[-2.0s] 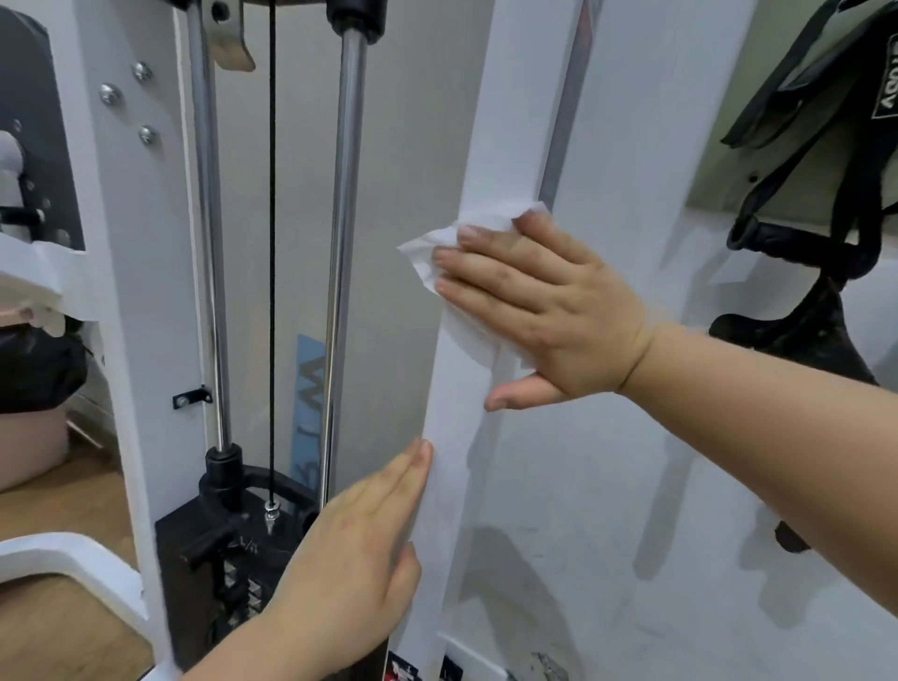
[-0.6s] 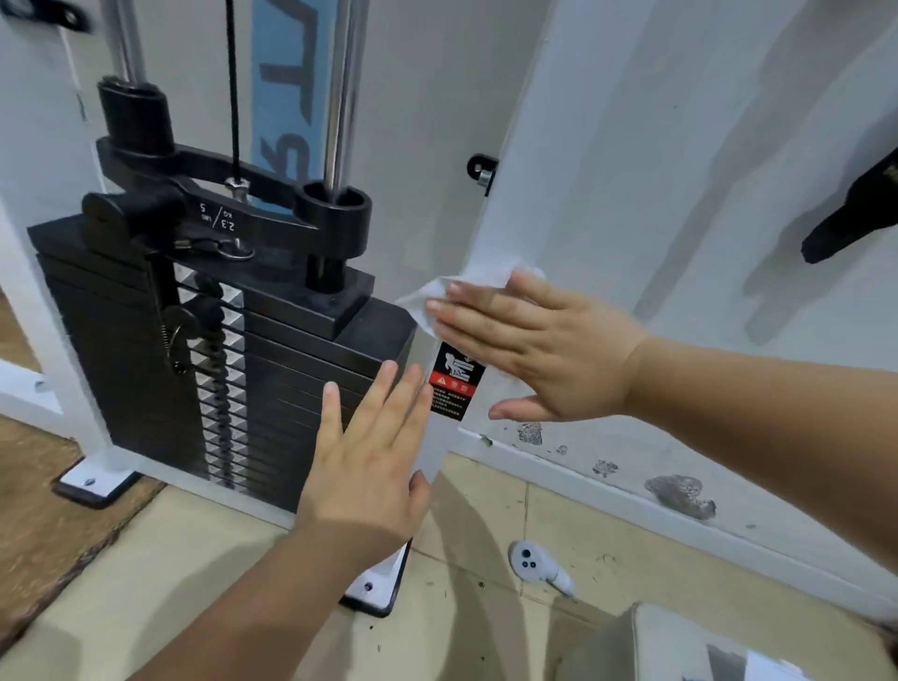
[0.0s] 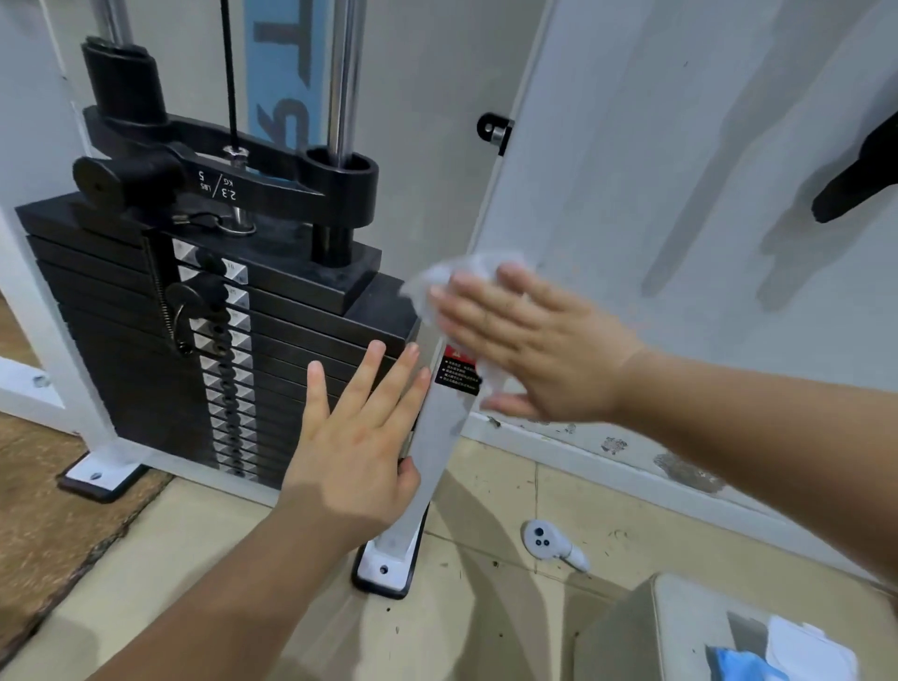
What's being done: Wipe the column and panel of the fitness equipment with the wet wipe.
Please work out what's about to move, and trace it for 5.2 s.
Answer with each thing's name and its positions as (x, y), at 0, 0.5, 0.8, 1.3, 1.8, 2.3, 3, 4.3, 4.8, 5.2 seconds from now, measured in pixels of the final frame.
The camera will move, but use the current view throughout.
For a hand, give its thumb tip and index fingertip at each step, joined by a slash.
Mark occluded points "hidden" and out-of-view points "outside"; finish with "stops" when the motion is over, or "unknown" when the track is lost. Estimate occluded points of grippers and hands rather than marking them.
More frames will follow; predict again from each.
white wet wipe: (470, 302) (461, 330) (452, 379) (420, 425) (395, 487) (426, 478) (407, 469) (383, 520) (382, 534) (388, 537)
left hand: (402, 458)/(413, 374) (382, 452)/(397, 367) (371, 463)/(377, 370) (350, 487)/(358, 395) (383, 575)/(383, 498) (442, 542)/(424, 474) (464, 473)/(401, 457) (447, 488)/(384, 497) (466, 493)/(378, 508) (476, 489)/(393, 512)
right hand: (474, 389)/(442, 292) (467, 412)/(440, 322) (455, 454)/(437, 363) (442, 489)/(414, 421) (422, 542)/(391, 488) (475, 523)/(443, 463) (491, 445)/(414, 439) (484, 465)/(423, 416) (474, 490)/(413, 430) (477, 479)/(410, 432)

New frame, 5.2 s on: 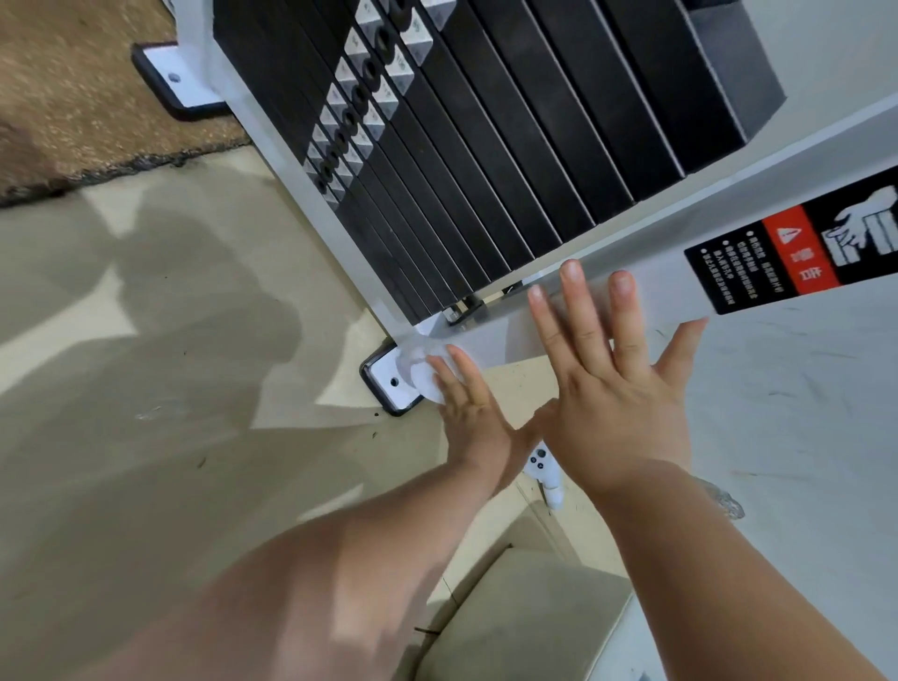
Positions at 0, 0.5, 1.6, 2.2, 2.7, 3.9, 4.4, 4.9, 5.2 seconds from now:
white wet wipe: (429, 368) (400, 350) outside hidden hidden hidden hidden hidden hidden
left hand: (553, 396)/(448, 348) (494, 398)/(409, 333) unknown

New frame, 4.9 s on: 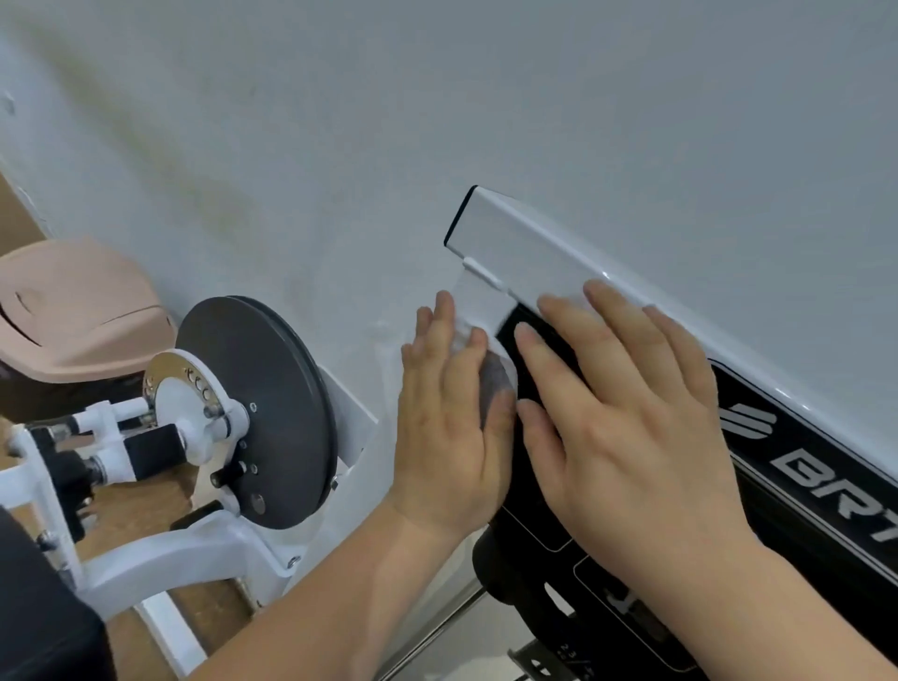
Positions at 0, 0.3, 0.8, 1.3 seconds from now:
white wet wipe: (470, 362) (478, 351) (433, 417) (354, 511)
left hand: (499, 377)/(479, 322) (516, 368)/(468, 286) (468, 433)/(434, 360) (410, 525)/(362, 470)
right hand: (541, 389)/(543, 329) (529, 425)/(544, 333) (473, 521)/(477, 414) (395, 565)/(374, 468)

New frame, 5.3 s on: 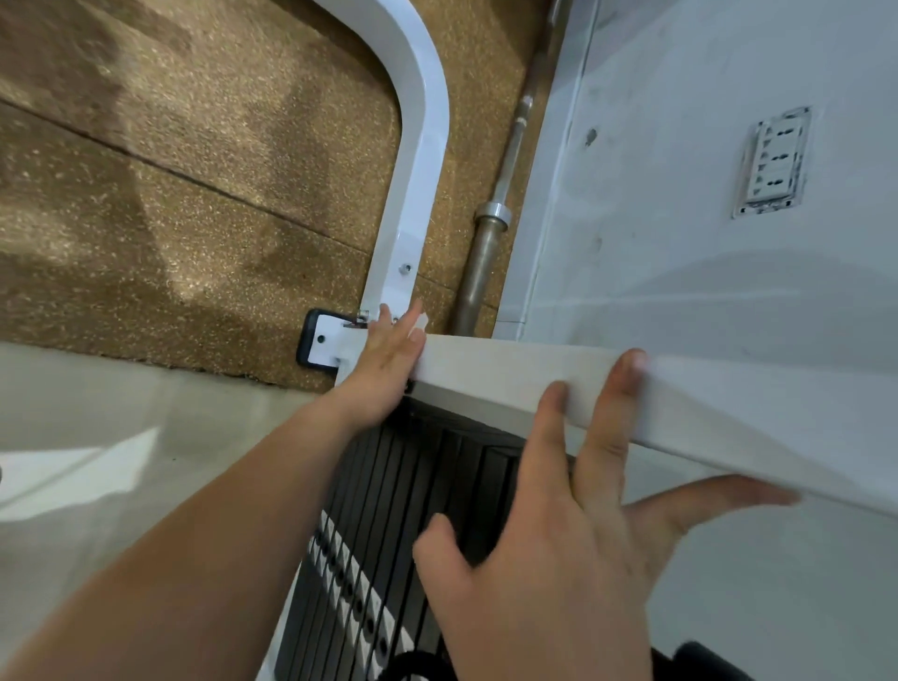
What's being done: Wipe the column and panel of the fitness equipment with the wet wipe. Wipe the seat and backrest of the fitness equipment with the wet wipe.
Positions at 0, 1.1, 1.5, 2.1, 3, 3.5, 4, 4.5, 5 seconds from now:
white wet wipe: (400, 329) (562, 362) (746, 563) hidden hidden hidden hidden hidden hidden
left hand: (421, 325)/(419, 298) (604, 398)/(582, 311) (750, 642)/(774, 498) unknown
right hand: (440, 500)/(548, 374) (583, 579)/(654, 423) outside unknown

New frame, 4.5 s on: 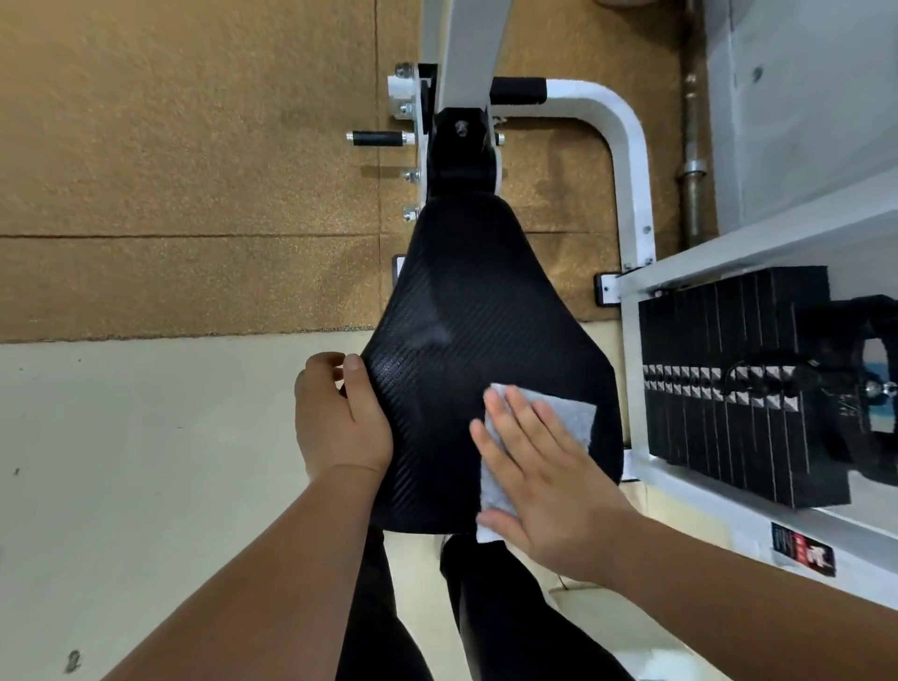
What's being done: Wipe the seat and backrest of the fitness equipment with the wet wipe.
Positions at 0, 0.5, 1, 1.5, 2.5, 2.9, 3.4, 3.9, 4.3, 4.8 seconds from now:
white wet wipe: (530, 447) (463, 278) (557, 415) (551, 422) (476, 267) (434, 329) (451, 291) (383, 325) (376, 430) (447, 482)
left hand: (346, 360)/(346, 358) (344, 357)/(348, 364) (348, 359)/(347, 368) (347, 356)/(345, 366) (344, 360)/(339, 349) (316, 366)/(341, 359) (275, 489)/(333, 452) (278, 512)/(349, 505) (270, 530)/(348, 508) (285, 525)/(323, 490)
right hand: (480, 505)/(484, 414) (407, 316)/(447, 193) (505, 417)/(546, 346) (488, 445)/(531, 365) (437, 321)/(419, 231) (369, 359)/(401, 280) (382, 296)/(426, 227) (345, 368)/(381, 338) (372, 493)/(336, 432) (400, 524)/(412, 452)

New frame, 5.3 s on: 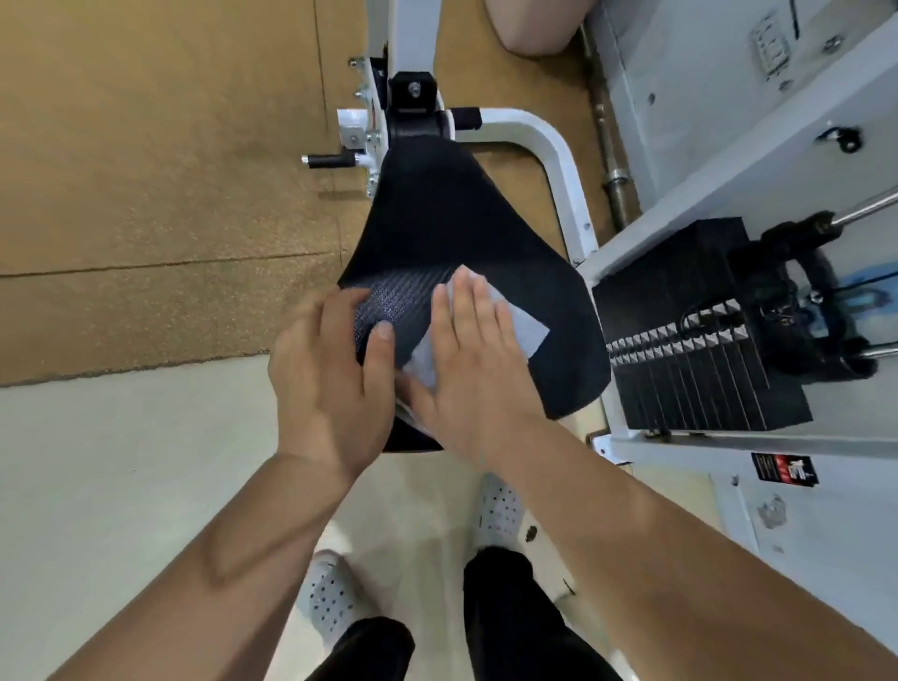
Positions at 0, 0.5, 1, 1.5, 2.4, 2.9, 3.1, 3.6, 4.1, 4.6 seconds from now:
white wet wipe: (470, 341) (463, 264) (425, 171) outside outside outside outside outside outside outside
left hand: (375, 321)/(360, 298) (410, 209)/(388, 198) (373, 64)/(363, 54) (349, 21)/outside (340, 15)/outside (342, 12)/outside (346, 10)/outside (346, 9)/outside (354, 22)/(375, 0) outside
right hand: (403, 364)/(454, 285) (456, 217)/(467, 140) (427, 179)/(411, 126) outside (428, 11)/outside outside outside outside (431, 34)/outside outside

